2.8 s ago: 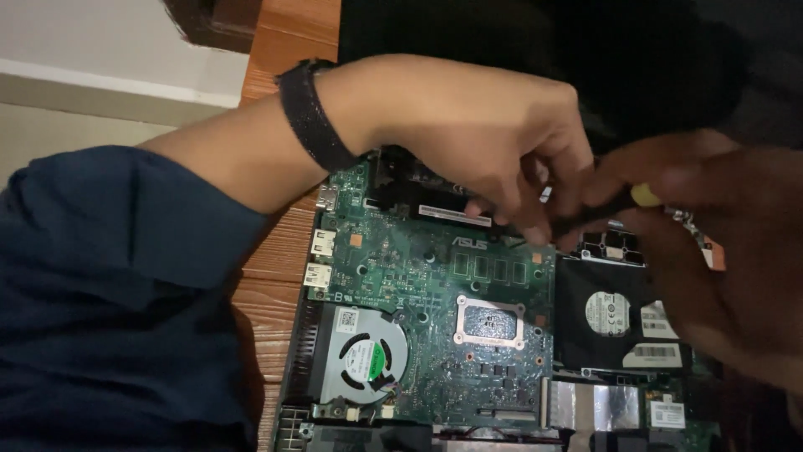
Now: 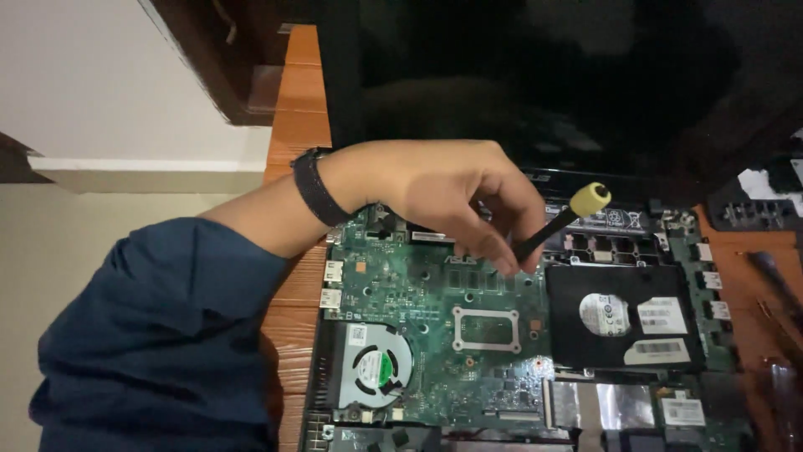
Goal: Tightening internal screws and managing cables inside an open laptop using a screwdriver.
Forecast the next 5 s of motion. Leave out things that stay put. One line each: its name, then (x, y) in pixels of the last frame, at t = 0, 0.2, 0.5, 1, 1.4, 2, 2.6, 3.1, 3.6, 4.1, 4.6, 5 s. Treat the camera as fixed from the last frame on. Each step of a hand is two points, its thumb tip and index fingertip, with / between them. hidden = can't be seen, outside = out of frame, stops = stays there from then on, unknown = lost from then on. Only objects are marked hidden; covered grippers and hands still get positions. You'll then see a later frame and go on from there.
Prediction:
black screwdriver with yellow cap: (552, 229) (552, 248) (547, 271) (569, 232) (561, 208) (573, 202) (563, 198) (535, 225) (528, 240) (526, 231) (533, 233) (524, 238)
left hand: (512, 273)/(527, 272) (512, 287)/(532, 279) (507, 305)/(526, 283) (503, 293)/(514, 241) (495, 219)/(524, 210) (512, 224)/(529, 228) (514, 229)/(547, 173) (514, 254)/(546, 204) (507, 256)/(523, 237) (512, 257)/(512, 235) (505, 254)/(505, 252) (510, 252)/(506, 252)

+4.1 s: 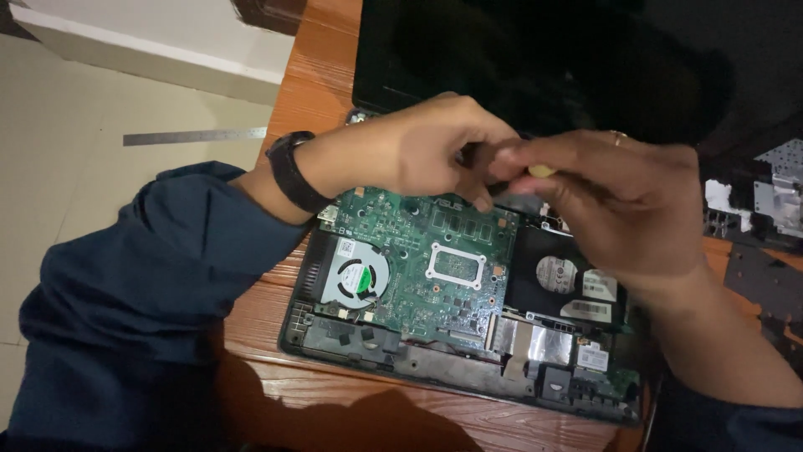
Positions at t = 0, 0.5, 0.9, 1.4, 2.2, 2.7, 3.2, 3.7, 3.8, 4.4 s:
left hand: (490, 208)/(495, 188) (485, 204)/(485, 201) (490, 204)/(486, 204) (485, 212)/(479, 205) (486, 203)/(494, 208) (487, 192)/(482, 210) (472, 198)/(508, 187) (500, 215)/(509, 180) (498, 206)/(502, 180) (492, 200)/(481, 193)
right hand: (513, 185)/(508, 155) (502, 190)/(516, 129) (525, 186)/(505, 171) (528, 210)/(554, 148) (561, 186)/(507, 173) (557, 173)/(484, 155) (513, 180)/(517, 163) (547, 191)/(516, 170) (545, 198)/(529, 134) (507, 204)/(505, 192)

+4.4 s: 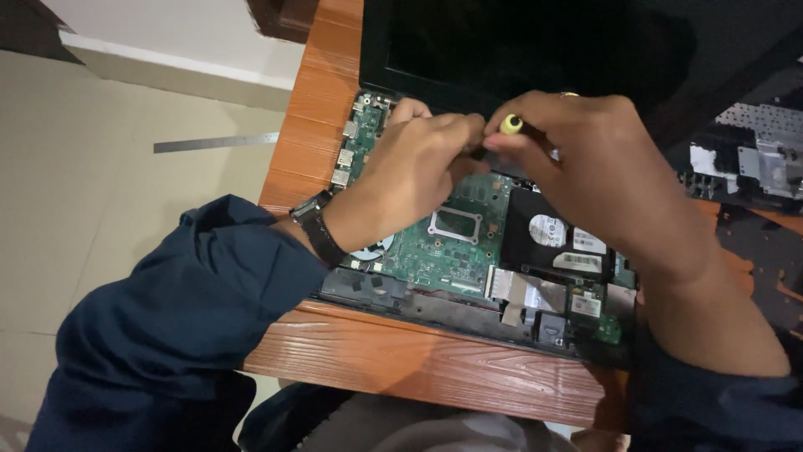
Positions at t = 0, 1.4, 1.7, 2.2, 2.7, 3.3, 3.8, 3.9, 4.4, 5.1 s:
black screwdriver with yellow cap: (487, 143) (494, 158) (495, 164) (489, 144) (491, 145) (496, 144) (502, 146) (495, 148) (498, 139) (549, 150)
left hand: (483, 158)/(472, 152) (479, 166)/(499, 163) (496, 175)/(507, 171) (508, 163)/(507, 157) (496, 167)/(508, 144) (515, 170)/(481, 153) (492, 159)/(507, 155) (496, 158)/(496, 156) (513, 166)/(477, 149) (507, 191)/(515, 150)
right hand: (489, 146)/(488, 138) (536, 156)/(492, 135) (524, 153)/(495, 153) (488, 138)/(498, 116) (512, 135)/(490, 117) (507, 144)/(516, 118) (537, 138)/(512, 135) (552, 134)/(508, 138) (517, 142)/(511, 106) (572, 137)/(546, 98)

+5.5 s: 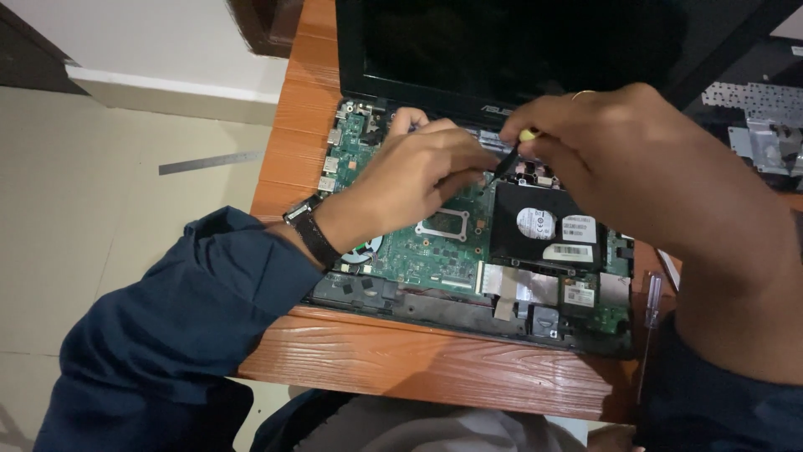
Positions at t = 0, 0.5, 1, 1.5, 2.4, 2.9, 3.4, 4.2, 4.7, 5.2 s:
black screwdriver with yellow cap: (506, 163) (510, 157) (510, 163) (507, 173) (506, 175) (511, 171) (516, 170) (513, 168) (518, 172) (502, 190)
left hand: (482, 180)/(498, 165) (486, 183)/(501, 166) (486, 185)/(502, 164) (497, 176)/(512, 174) (500, 190)/(513, 183) (519, 194)/(507, 187) (504, 184)/(520, 162) (512, 194)/(507, 174) (508, 192)/(519, 172) (497, 211)/(483, 201)
right hand: (540, 146)/(504, 135) (527, 141)/(519, 125) (531, 147)/(521, 132) (562, 157)/(508, 161) (551, 174)/(558, 204) (532, 173)/(565, 178) (591, 161)/(590, 197) (539, 160)/(566, 184) (546, 179)/(531, 174) (549, 185)/(538, 198)

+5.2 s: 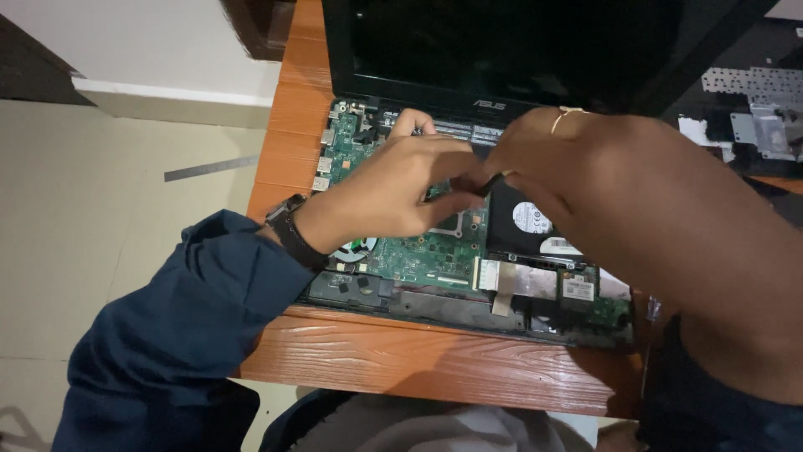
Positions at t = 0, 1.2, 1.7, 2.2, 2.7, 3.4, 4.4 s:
black screwdriver with yellow cap: (489, 185) (491, 184) (484, 191) (480, 194) (491, 200) (497, 230) (486, 232)
left hand: (485, 205)/(472, 196) (482, 201)/(483, 192) (476, 199)/(485, 193) (473, 199)/(486, 195) (477, 208)/(486, 205) (488, 243)/(496, 234) (486, 250)/(492, 242)
right hand: (536, 178)/(525, 191) (523, 185)/(512, 173) (506, 190)/(513, 179) (499, 198)/(505, 177) (515, 204)/(511, 181) (519, 238)/(516, 214) (494, 242)/(546, 229)

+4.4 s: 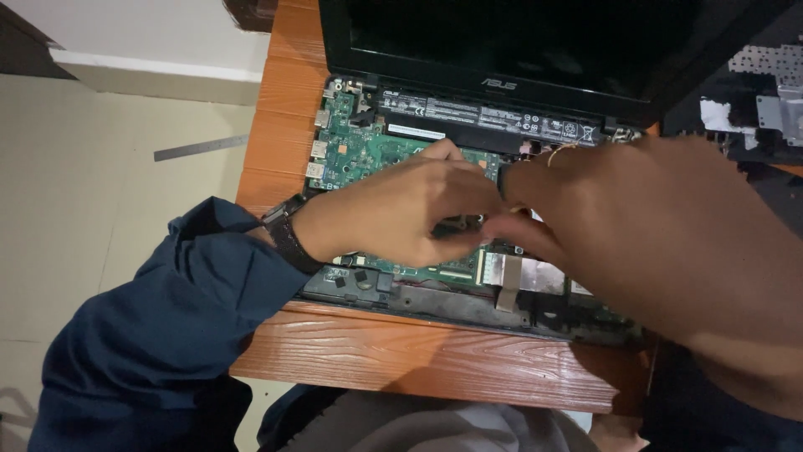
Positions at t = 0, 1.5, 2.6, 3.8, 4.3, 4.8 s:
black screwdriver with yellow cap: (494, 223) (499, 242) hidden (493, 236) (499, 242) (500, 248)
left hand: (495, 243)/(501, 235) (494, 265)/(494, 252) (490, 283)/(479, 257) (486, 252)/(504, 253) (488, 243)/(513, 249) (488, 252)/(522, 251)
right hand: (503, 235)/(559, 221) (524, 245)/(526, 228) (558, 287)/(471, 223) (543, 252)/(505, 207) (559, 296)/(505, 206) (563, 297)/(506, 213)

